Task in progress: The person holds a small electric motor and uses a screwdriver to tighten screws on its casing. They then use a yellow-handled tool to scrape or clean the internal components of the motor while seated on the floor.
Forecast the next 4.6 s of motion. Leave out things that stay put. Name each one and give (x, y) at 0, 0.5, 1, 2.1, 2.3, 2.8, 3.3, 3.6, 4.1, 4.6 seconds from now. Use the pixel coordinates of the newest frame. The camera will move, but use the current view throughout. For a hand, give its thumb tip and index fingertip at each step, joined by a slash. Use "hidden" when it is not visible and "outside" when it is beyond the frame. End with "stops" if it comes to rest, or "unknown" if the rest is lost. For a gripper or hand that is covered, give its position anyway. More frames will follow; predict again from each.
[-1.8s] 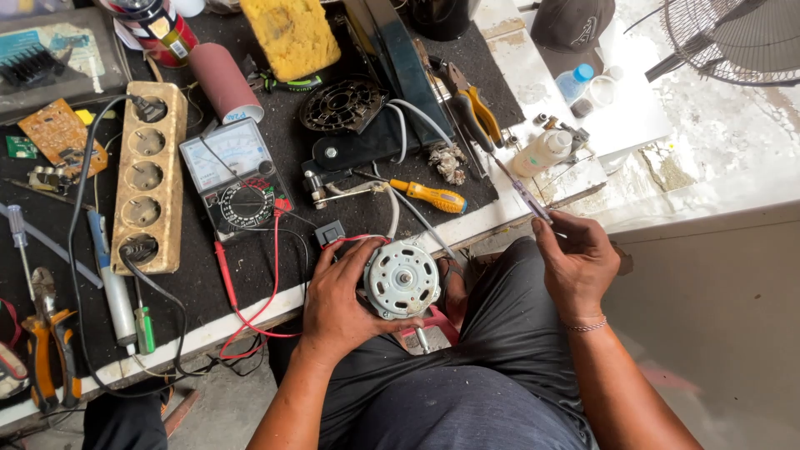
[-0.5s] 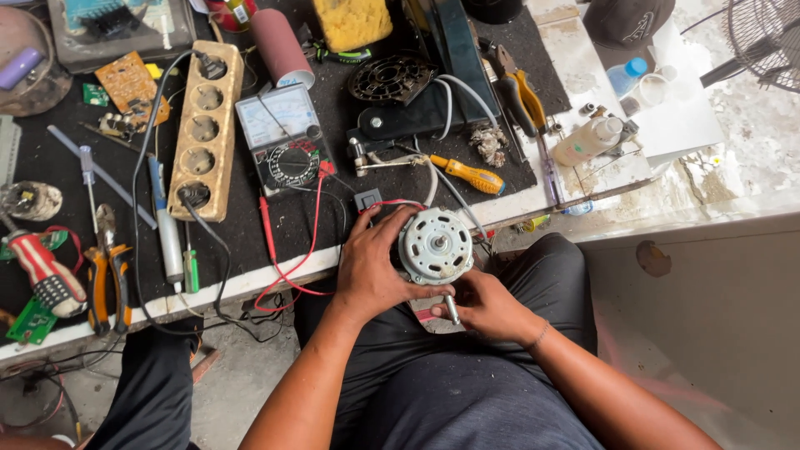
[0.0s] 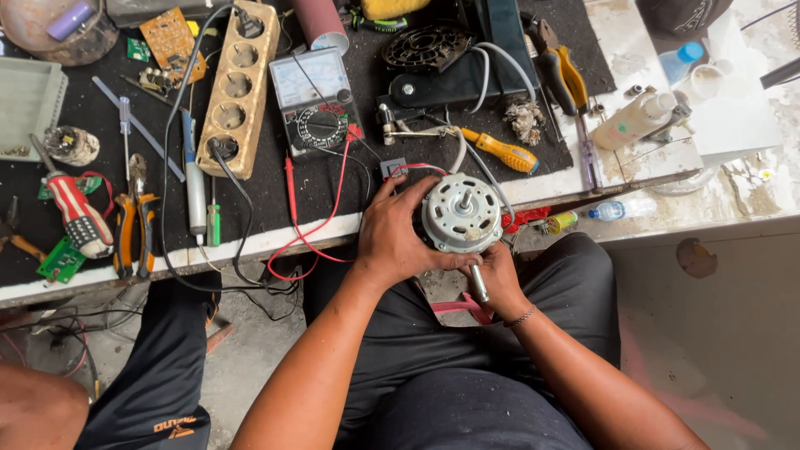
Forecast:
silver electric motor: (462, 214) (460, 208) (458, 203) (486, 197) (481, 190) (485, 195) (480, 187) stops
left hand: (474, 265)/(441, 180) (474, 261)/(437, 182) (475, 248)/(437, 181) (521, 224)/(478, 185) (511, 210)/(473, 177) (511, 203)/(482, 183) (498, 191)/(477, 177) (494, 183)/(477, 172) (501, 174)/(484, 171) (513, 177)/(492, 170)
right hand: (444, 256)/(454, 246) (457, 254)/(462, 255) (456, 255)/(453, 255) (503, 237)/(507, 264) (503, 237)/(483, 246) (506, 246)/(516, 243) (507, 237)/(523, 249) (482, 252)/(500, 252) (525, 216)/(532, 261) (504, 233)/(506, 256)

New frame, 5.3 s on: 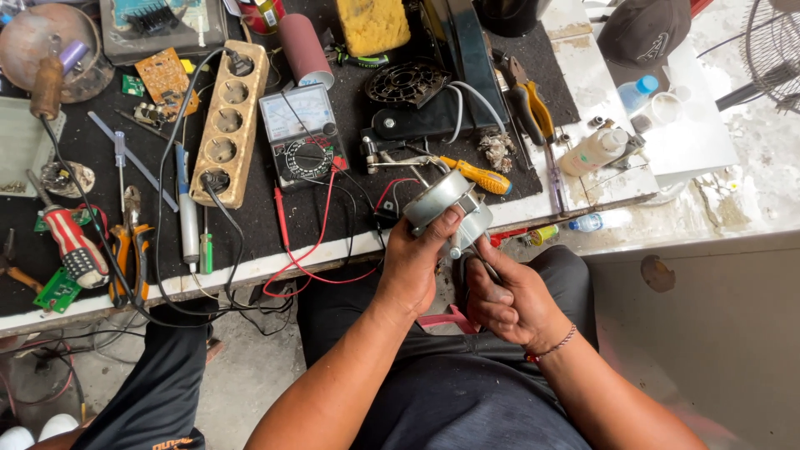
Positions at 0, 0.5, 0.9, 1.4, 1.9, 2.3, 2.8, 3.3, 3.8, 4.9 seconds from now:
left hand: (460, 208)/(447, 205) (462, 206)/(446, 200) (466, 211)/(447, 203) (470, 208)/(449, 201) (480, 221)/(452, 206) (479, 222)/(454, 210) (485, 226)/(455, 210) (473, 218)/(451, 207) (464, 213)/(450, 207) (454, 205)/(439, 204)
right hand: (486, 238)/(482, 282) (463, 259)/(470, 268) (457, 269)/(474, 262) (481, 235)/(469, 282) (480, 236)/(463, 279) (484, 242)/(465, 283) (446, 289)/(469, 289) (472, 264)/(478, 268) (483, 244)/(487, 282) (465, 258)/(464, 255)

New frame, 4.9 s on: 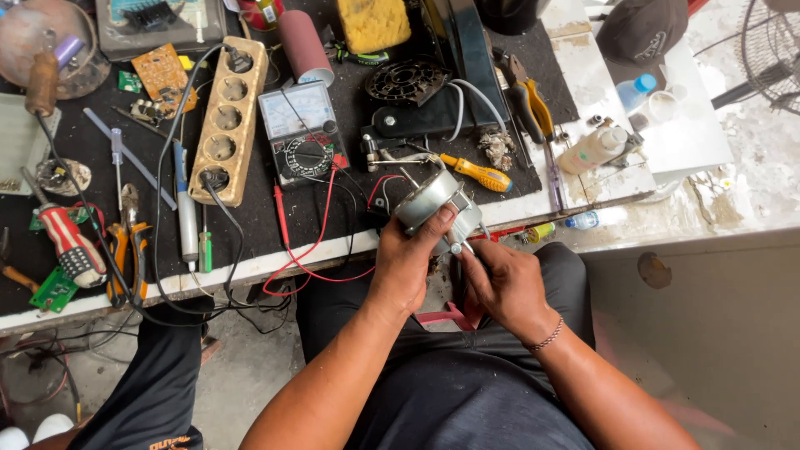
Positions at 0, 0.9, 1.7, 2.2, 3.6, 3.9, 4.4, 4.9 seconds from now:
silver electric motor: (438, 211) (434, 217) (439, 230) (440, 235) (446, 247) (445, 250) (447, 252) (443, 246)
yellow and black pliers: (526, 99) (526, 99) (526, 99) (526, 99) (533, 269) (625, 261) (525, 280) (549, 225)
left hand: (456, 204)/(441, 203) (453, 215)/(436, 203) (427, 212)/(431, 204) (450, 251)/(427, 206) (480, 293)/(426, 216) (474, 289)/(425, 218) stops
right hand: (465, 256)/(465, 254) (458, 255)/(461, 269) (484, 261)/(475, 265) (541, 77)/(551, 72) (534, 308)/(535, 267) (592, 297)/(603, 245) (574, 308)/(572, 305) (555, 260)/(563, 238)

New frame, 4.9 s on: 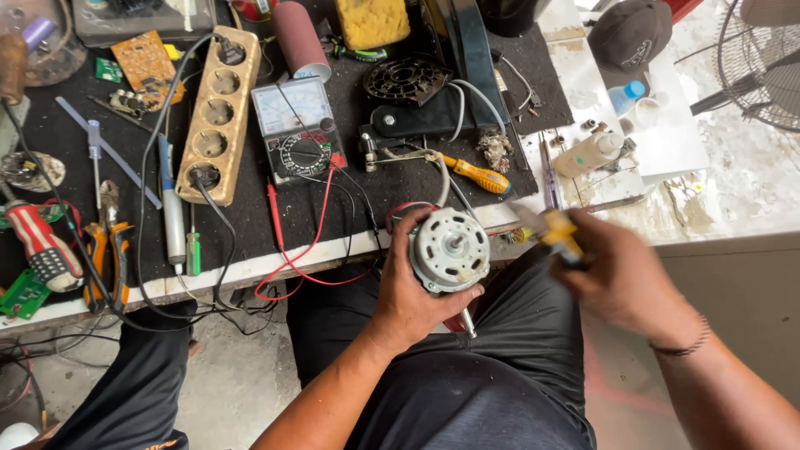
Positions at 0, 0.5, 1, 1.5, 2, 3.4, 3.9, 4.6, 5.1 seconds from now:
silver electric motor: (449, 250) (448, 244) (444, 243) (439, 230) (445, 225) (446, 229) (441, 226) (437, 225) (440, 235)
yellow and black pliers: (552, 230) (619, 108) (527, 69) (530, 83) stops
left hand: (479, 291)/(432, 215) (478, 286)/(427, 211) (476, 288)/(422, 208) (456, 261)/(417, 199) (467, 235)/(428, 209) (460, 230)/(432, 207) (440, 219)/(427, 205) (424, 228)/(420, 204) (430, 220)/(431, 215)
right hand: (557, 265)/(565, 243) (577, 158)/(605, 133) (514, 78)/(543, 75) (531, 155)/(530, 151) (478, 278)/(481, 260) (476, 272)/(472, 296) (479, 268)/(482, 282) (463, 277)/(470, 289) (459, 286)/(471, 267)

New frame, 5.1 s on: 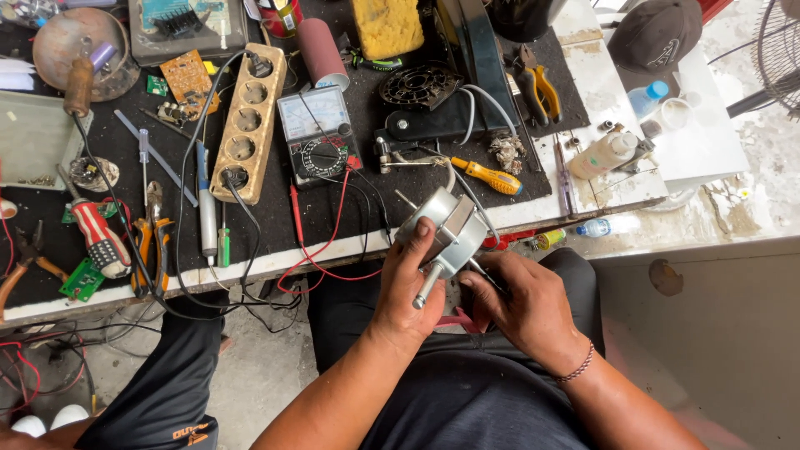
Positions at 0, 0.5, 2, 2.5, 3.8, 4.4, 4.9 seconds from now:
silver electric motor: (444, 230) (448, 227) (448, 223) (456, 236) (454, 243) stops
gray fan gearbox: (640, 151) (640, 151) (640, 151) (640, 151) (640, 151) (640, 151) (659, 145)
left hand: (433, 216)/(436, 211) (436, 210)/(439, 206) (437, 202)/(439, 198) (491, 259)/(434, 200) (484, 276)/(435, 208) stops
right hand: (462, 279)/(474, 262) (488, 259)/(477, 303) (480, 250)/(479, 295) (482, 258)/(465, 244) (475, 251)/(478, 223) (641, 150)/(664, 136) (641, 170)/(655, 128)

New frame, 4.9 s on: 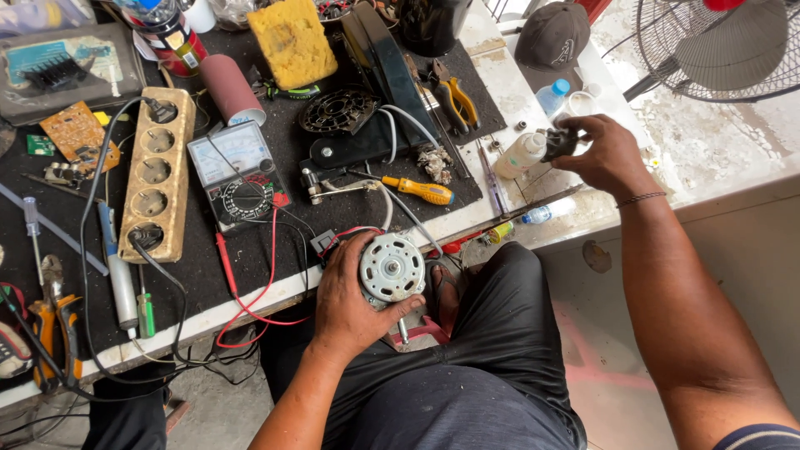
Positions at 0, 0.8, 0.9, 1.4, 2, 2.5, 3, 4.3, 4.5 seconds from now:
silver electric motor: (392, 269) (389, 268) (389, 266) (380, 270) (379, 271) (378, 271) (384, 266) (381, 258) (380, 257)
gray fan gearbox: (560, 144) (534, 179) (482, 215) (343, 289) (328, 294) (338, 292) (368, 273) (364, 242) (366, 241)
left hand: (422, 298)/(374, 234) (420, 300)/(370, 235) (419, 300)/(370, 236) (414, 305)/(366, 237) (414, 302)/(366, 236) (410, 301)/(367, 237) (409, 302)/(369, 236) (399, 290)/(369, 230) (400, 288)/(369, 230)
right hand: (555, 165)/(560, 125) (566, 196)/(539, 145) (528, 220)/(491, 179) (423, 266)/(364, 266) (405, 264)/(350, 278) (403, 271)/(353, 281) (419, 256)/(397, 227) (406, 272)/(394, 248) (406, 271)/(396, 248)

